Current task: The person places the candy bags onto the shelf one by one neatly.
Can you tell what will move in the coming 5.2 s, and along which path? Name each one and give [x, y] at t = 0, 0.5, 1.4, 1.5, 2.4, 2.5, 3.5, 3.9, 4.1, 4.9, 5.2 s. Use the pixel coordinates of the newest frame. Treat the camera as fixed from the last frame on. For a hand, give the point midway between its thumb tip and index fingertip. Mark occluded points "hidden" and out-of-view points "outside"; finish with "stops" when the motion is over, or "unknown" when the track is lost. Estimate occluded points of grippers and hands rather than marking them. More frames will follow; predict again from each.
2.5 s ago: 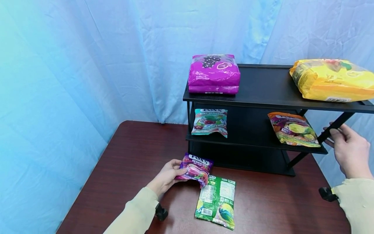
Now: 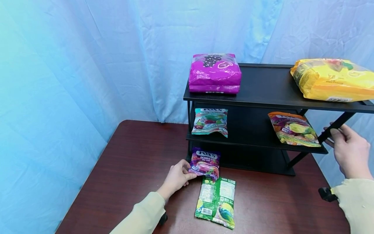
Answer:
purple Fox's berries candy bag: [205, 163] [205, 161] [205, 156] [205, 155] [206, 152] stops
left hand: [195, 171] [193, 172] [194, 166] [195, 165] [195, 160] [195, 160] [194, 160] [192, 160] [189, 156] [183, 127] [186, 117]

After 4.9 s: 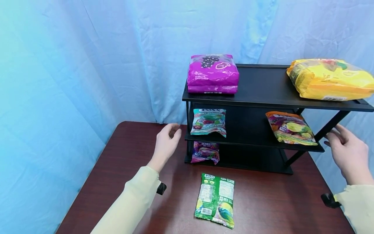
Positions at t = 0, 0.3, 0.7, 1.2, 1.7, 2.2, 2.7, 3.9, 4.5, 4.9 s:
green Fox's spring tea candy bag: [215, 200] [215, 200] [215, 200] [215, 200] [215, 200] [215, 200] [216, 200] [214, 200] [220, 199] [237, 196]
left hand: [181, 127] [185, 117] [190, 113] stops
right hand: [335, 126] [344, 134] [318, 149] [269, 161] [246, 177] [235, 191] [230, 196] [229, 193] [235, 193] [252, 189]

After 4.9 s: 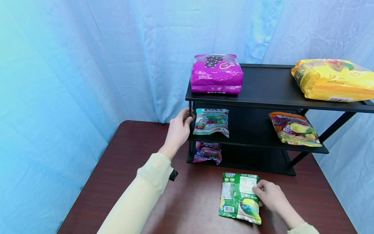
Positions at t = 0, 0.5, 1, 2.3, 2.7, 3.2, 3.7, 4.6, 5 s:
green Fox's spring tea candy bag: [240, 197] [261, 191] [252, 192] [243, 201] stops
right hand: [254, 189] [270, 180] [251, 177] [224, 190] [223, 192] [221, 194] [231, 193] [251, 198] [256, 203]

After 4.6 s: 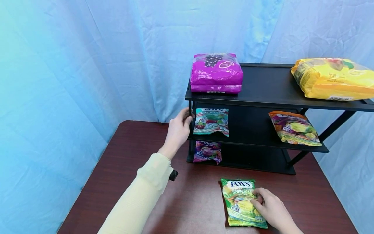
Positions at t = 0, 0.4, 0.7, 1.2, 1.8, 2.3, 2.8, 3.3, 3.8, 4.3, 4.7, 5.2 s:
green Fox's spring tea candy bag: [242, 203] [242, 203] [241, 203] [240, 203] [241, 203] [240, 202] [251, 195] [270, 183] [276, 175] stops
right hand: [251, 197] [256, 203] [255, 206] [254, 208] [254, 207] [254, 202] [265, 193] [283, 182] [289, 175] [293, 175] [293, 180] [293, 182]

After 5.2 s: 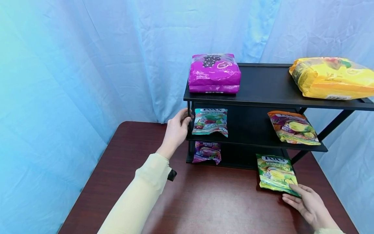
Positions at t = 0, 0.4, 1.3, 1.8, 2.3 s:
green Fox's spring tea candy bag: [276, 174] [274, 167] [269, 159] [267, 158] hidden
right hand: [292, 181] [291, 180] [279, 172] [269, 172] unknown

